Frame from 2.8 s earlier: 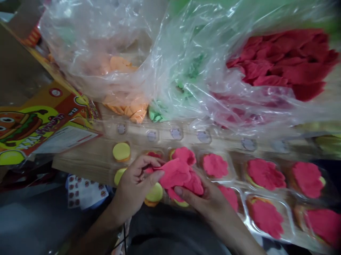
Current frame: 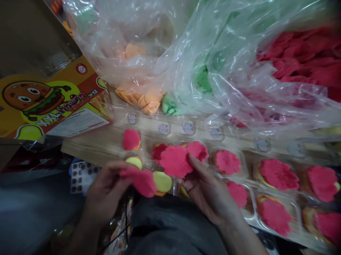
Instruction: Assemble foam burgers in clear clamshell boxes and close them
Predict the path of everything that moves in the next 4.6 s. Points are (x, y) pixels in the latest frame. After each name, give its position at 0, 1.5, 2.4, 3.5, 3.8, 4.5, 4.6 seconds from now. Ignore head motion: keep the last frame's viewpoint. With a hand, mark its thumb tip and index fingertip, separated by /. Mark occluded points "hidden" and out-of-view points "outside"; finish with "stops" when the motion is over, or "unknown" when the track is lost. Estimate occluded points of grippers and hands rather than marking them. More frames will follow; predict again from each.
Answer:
red foam tomato slice: (140, 181) (132, 162) stops
red foam tomato slice: hidden (156, 185) (169, 187) hidden hidden hidden hidden
stack of red foam tomato slices: (176, 161) (217, 177) (200, 190) hidden hidden hidden hidden
clear plastic bag of green foam lettuce: (201, 76) (201, 76) (201, 76) (208, 67) (203, 74) (210, 51) (214, 52)
clear plastic bag of red foam slices: (296, 74) (296, 74) (296, 74) (296, 74) outside (301, 76) (301, 76)
left hand: (129, 172)/(131, 167) (144, 178)/(147, 172) (161, 178)/(167, 171) outside (212, 47)/(214, 58) (207, 29)/(204, 41) (211, 28)/(210, 37)
right hand: (189, 152)/(183, 152) (221, 170)/(212, 168) (203, 182)/(198, 171) (248, 42)/(247, 30) outside (299, 28)/(275, 41) (295, 39)/(273, 52)

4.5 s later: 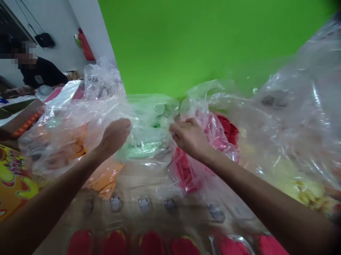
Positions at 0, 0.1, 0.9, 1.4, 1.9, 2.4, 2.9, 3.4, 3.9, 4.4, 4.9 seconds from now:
clear plastic bag of green foam lettuce: (148, 133) (151, 133) (153, 140) stops
bunch of green foam lettuce leaves: hidden hidden (157, 140) (166, 156) (187, 245) outside outside outside outside outside outside
green foam lettuce leaf: hidden hidden hidden hidden hidden hidden hidden hidden outside outside (140, 241)
left hand: (131, 135)/(133, 139) (133, 134)/(136, 136) (157, 147)/(156, 139) (171, 150)/(164, 144) (154, 231)/(158, 216) (138, 245)/(140, 239) outside/(137, 239) (140, 250)/(136, 243) outside (152, 245)/(149, 239) outside/(185, 253)
right hand: (175, 137)/(170, 140) (177, 141)/(172, 145) (180, 167)/(173, 162) (190, 142)/(161, 141) (195, 238)/(174, 216) outside outside outside outside outside outside

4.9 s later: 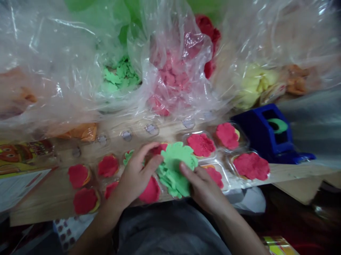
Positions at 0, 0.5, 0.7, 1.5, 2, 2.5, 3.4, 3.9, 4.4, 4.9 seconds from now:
bunch of green foam lettuce leaves: (177, 169) (213, 187) (218, 186) (242, 189) (283, 177) (283, 189) (266, 176) (267, 176) (269, 175) (283, 173)
green foam lettuce leaf: hidden hidden hidden hidden (236, 164) (238, 135) (243, 136) (256, 129) (244, 131) (241, 132)
left hand: (158, 155)/(160, 146) (164, 155)/(168, 151) (163, 149)/(166, 140) (201, 139)/(208, 139) (245, 162)/(259, 147) (239, 142)/(240, 143) (247, 132)/(253, 124) (262, 122)/(261, 118) (252, 121)/(251, 123) (251, 128)/(256, 123)
right hand: (178, 162)/(164, 162) (209, 176)/(196, 184) (215, 175)/(202, 181) (235, 172)/(213, 164) (277, 173)/(258, 146) (279, 175)/(255, 159) (267, 156)/(242, 145) (268, 157)/(244, 145) (263, 158)/(250, 140) (280, 175)/(267, 143)

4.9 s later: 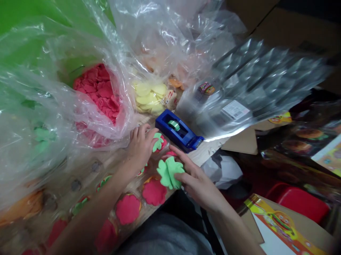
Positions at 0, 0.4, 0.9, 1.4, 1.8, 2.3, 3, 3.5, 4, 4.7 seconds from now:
bunch of green foam lettuce leaves: (170, 173) (173, 184) (193, 203) (189, 196) (159, 182) (158, 191) (155, 190) stops
green foam lettuce leaf: hidden (165, 178) (178, 163) (178, 160) (175, 160) (175, 160) (177, 164) (177, 166) (176, 160) (176, 160)
left hand: (156, 139)/(159, 133) (175, 191)/(178, 175) (175, 161)/(176, 157) (175, 156)/(174, 151) (154, 184)/(155, 181) (154, 183)/(157, 173) (173, 166)/(172, 154) (179, 161)/(180, 158) (103, 160)/(108, 151) (73, 135)/(69, 130)
right hand: (172, 173)/(168, 147) (180, 182)/(175, 151) (192, 176)/(183, 189) (193, 190)/(184, 177) (169, 188)/(166, 180) (179, 179)/(177, 165) (186, 171)/(185, 160) (187, 170)/(186, 162) (174, 174)/(173, 166) (85, 178)/(83, 174)

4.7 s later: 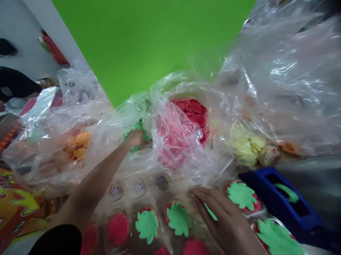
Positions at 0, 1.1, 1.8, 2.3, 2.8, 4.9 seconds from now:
small bunch of green foam lettuce leaves: hidden hidden (187, 248) outside outside hidden
green foam lettuce leaf: hidden hidden (144, 208) outside hidden outside
right hand: (197, 201)/(190, 194) (225, 207)/(215, 198) (187, 242)/(179, 226) outside/(198, 237) outside/(234, 235) (194, 202)/(187, 196)

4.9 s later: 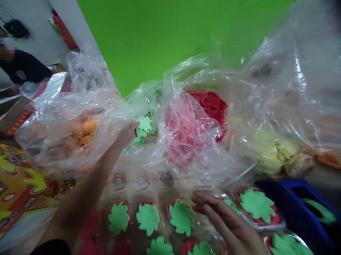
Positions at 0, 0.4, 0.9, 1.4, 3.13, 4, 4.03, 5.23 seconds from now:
green foam lettuce leaf: (144, 126) (153, 181) (115, 245) outside outside stops
green foam lettuce leaf: hidden (159, 185) outside outside hidden (83, 229) stops
green foam lettuce leaf: hidden hidden hidden hidden (149, 127) outside outside outside
left hand: (140, 121)/(144, 125) (145, 178)/(152, 176) (104, 237)/(110, 230) outside (152, 132)/(151, 129) outside/(76, 249) outside/(78, 250) outside/(80, 250)
right hand: (203, 207)/(194, 197) (161, 194)/(155, 169) outside/(143, 234) outside/(142, 229) unknown

